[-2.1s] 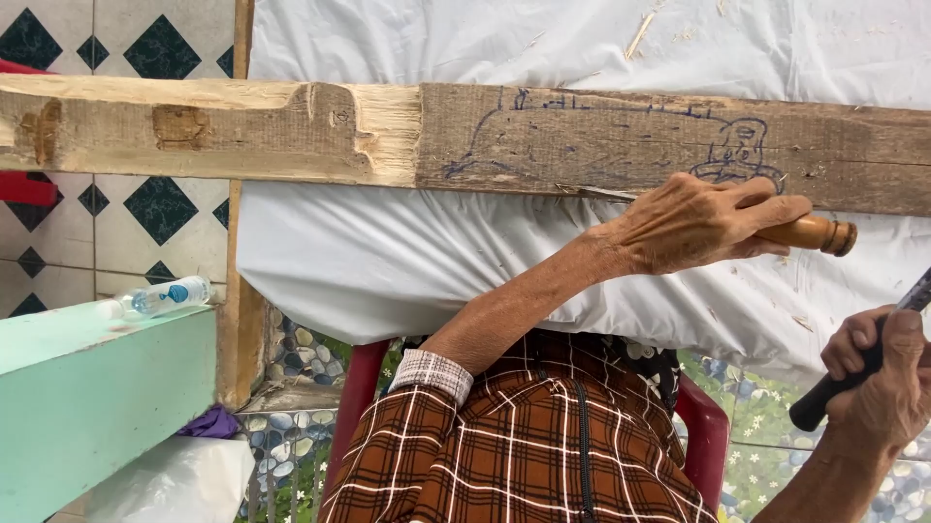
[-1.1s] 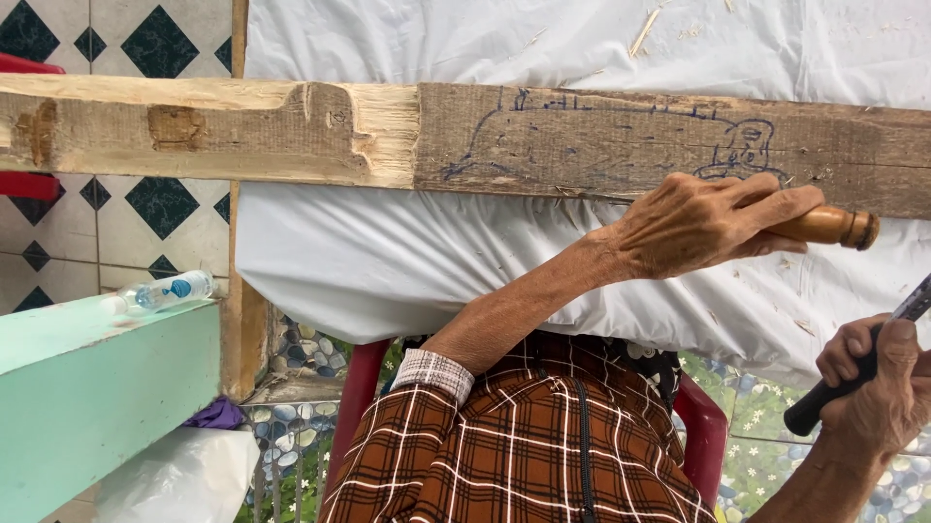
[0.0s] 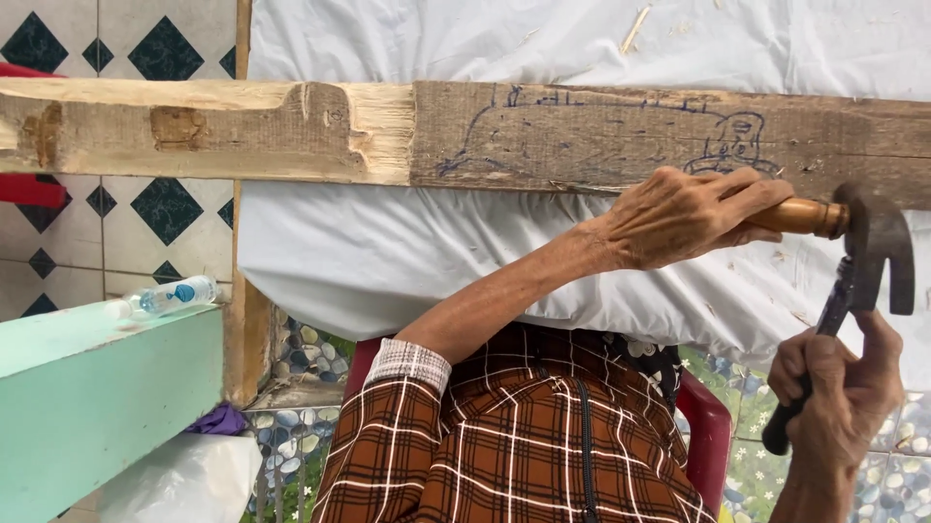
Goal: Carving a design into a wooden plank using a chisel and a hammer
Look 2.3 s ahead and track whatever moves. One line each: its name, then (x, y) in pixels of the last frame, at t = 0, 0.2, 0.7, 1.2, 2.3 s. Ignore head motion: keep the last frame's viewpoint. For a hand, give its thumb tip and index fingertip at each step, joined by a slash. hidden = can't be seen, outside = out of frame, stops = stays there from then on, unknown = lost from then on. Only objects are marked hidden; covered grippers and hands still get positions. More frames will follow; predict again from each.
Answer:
claw hammer with black grip: (836, 305) (873, 342) (825, 309) (863, 353) (850, 325)
right hand: (818, 338)/(854, 307) (874, 342)/(858, 351) (806, 340)/(850, 299) (869, 350)/(921, 318) (807, 340)/(878, 307)

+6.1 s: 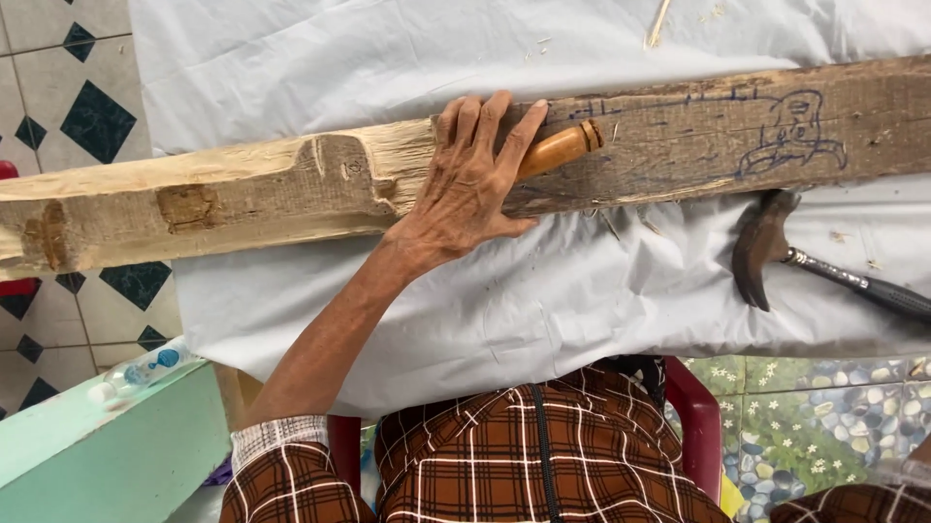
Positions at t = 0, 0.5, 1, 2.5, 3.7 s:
wooden-handled chisel: (512, 169) (490, 175) (490, 175) (796, 131) (795, 149)
left hand: (538, 227)/(537, 106) (532, 376)/(550, 334) (544, 355)/(546, 351) (842, 139)/(895, 89) (846, 157)/(888, 102)

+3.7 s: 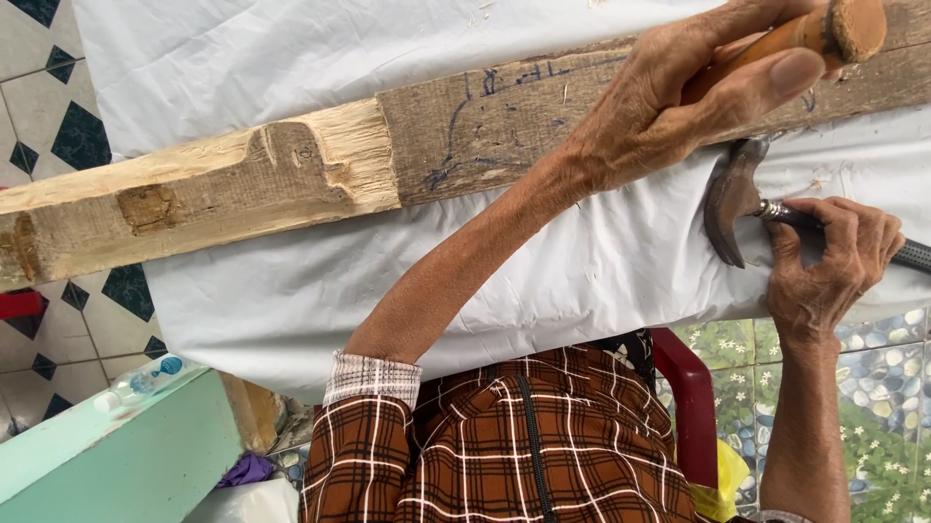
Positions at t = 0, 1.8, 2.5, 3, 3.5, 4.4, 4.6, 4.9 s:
wooden-handled chisel: (742, 67) (765, 140) (732, 65) (567, 79) (721, 199) (514, 82) (532, 88) (553, 73)
claw hammer with black grip: (812, 224) outside (847, 223) (787, 252) (791, 252) (785, 249) stops
left hand: (796, 69)/(840, 6) (827, 156)/(828, 112) (796, 82)/outside outside/(617, 31) (778, 203)/(793, 170) outside/(501, 39) outside/(544, 43) (587, 25)/(577, 57)
right hand: (779, 214)/(792, 207) outside (827, 217)/(826, 201) (758, 234)/(776, 211) (753, 228)/(772, 221) (759, 236)/(775, 213) stops

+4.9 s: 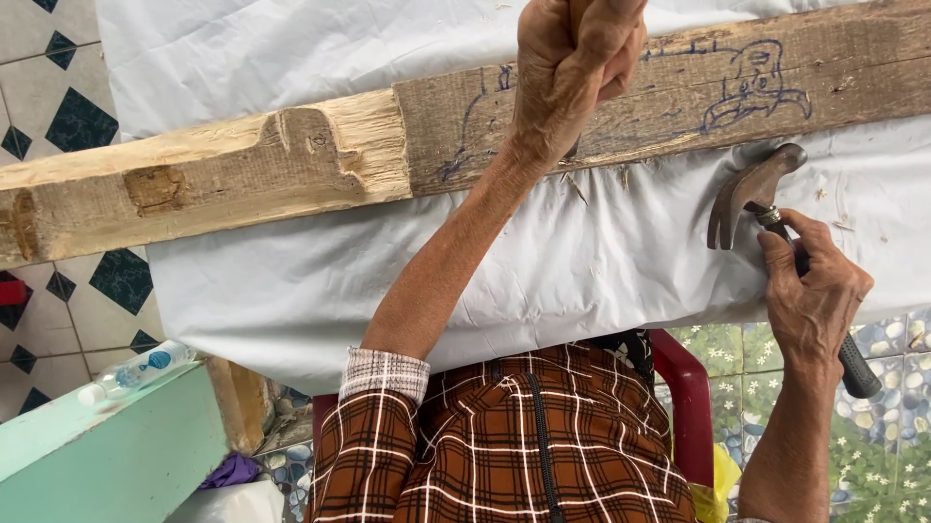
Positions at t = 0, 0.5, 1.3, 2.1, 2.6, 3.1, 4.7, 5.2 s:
wooden-handled chisel: (589, 58) (715, 106) (740, 138) (742, 127) (728, 137) (733, 133) (712, 124) (708, 136)
claw hammer with black grip: (786, 244) (784, 240) (875, 269) (861, 241) (870, 279) (857, 270) (873, 291) (838, 245)
left hand: (630, 10)/(612, 45) (764, 131)/(762, 28) (820, 146)/(801, 115) (829, 147)/(820, 91) (800, 124)/(782, 116) (803, 120)/(784, 111) (774, 117)/(757, 114) (764, 123)/(755, 118)
right hand: (765, 233)/(779, 214) (767, 231)/(781, 213) (903, 220)/(894, 200) (877, 189)/(863, 157) (893, 215)/(886, 255) (849, 321)/(855, 290) (877, 250)/(891, 232) (844, 226)/(838, 187)

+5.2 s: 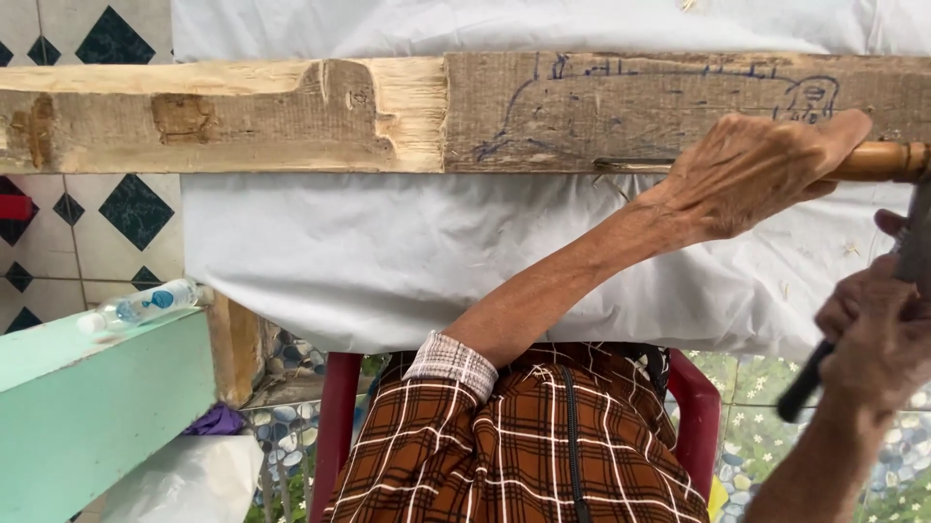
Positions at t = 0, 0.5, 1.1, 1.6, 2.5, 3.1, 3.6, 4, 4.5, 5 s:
wooden-handled chisel: (778, 163) (777, 168) (767, 167) (765, 180) (754, 184) (801, 202) (796, 187) (800, 195) (792, 190) (789, 201)
claw hammer with black grip: (880, 293) (893, 302) (878, 282) (858, 334) (882, 304) (827, 302) (823, 297) stops
left hand: (842, 159)/(833, 151) (832, 159)/(825, 151) (819, 164)/(819, 153) (801, 173)/(807, 166) (810, 192)/(803, 188) (842, 171)/(869, 180) (880, 228)/(871, 171) (893, 240)/(905, 160) (871, 209)/(871, 172) (863, 208)/(872, 183)
right hand: (891, 275)/(890, 236) (907, 270)/(891, 258) (895, 244)/(876, 218) (896, 280)/(879, 289) (890, 289)/(872, 260) (840, 279)/(818, 264) (838, 276)/(813, 259) (837, 278)/(814, 281) (835, 275)/(811, 258) (830, 276)/(818, 302)

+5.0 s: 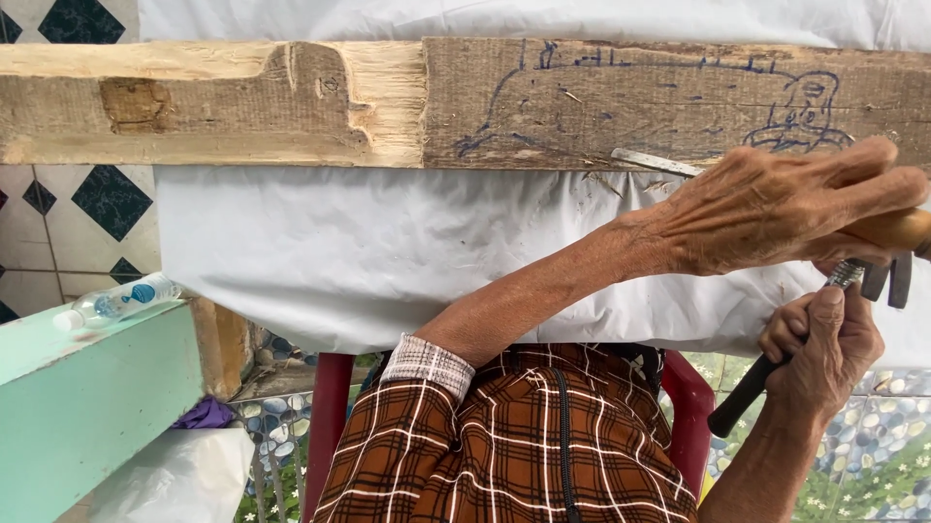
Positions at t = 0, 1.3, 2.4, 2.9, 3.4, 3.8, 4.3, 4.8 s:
wooden-handled chisel: (800, 208) (808, 203) (784, 180) (779, 178) (788, 196) (789, 200) (762, 199) (768, 186)
claw hammer with black grip: (823, 302) (817, 301) (896, 361) (885, 345) (911, 326) (896, 304) (920, 320) (903, 384)
left hand: (879, 217)/(893, 193) (881, 221)/(909, 175) (878, 211)/(879, 144) (861, 211)/(872, 146) (852, 221)/(846, 183) (840, 217)/(824, 191) (822, 227)/(830, 184) (834, 211)/(815, 174)
right hand: (836, 283)/(821, 309) (833, 286)/(810, 318) (911, 358)/outside (894, 311)/(907, 325) outside/(930, 249) (927, 275)/(890, 256) (929, 251)/(916, 335) outside

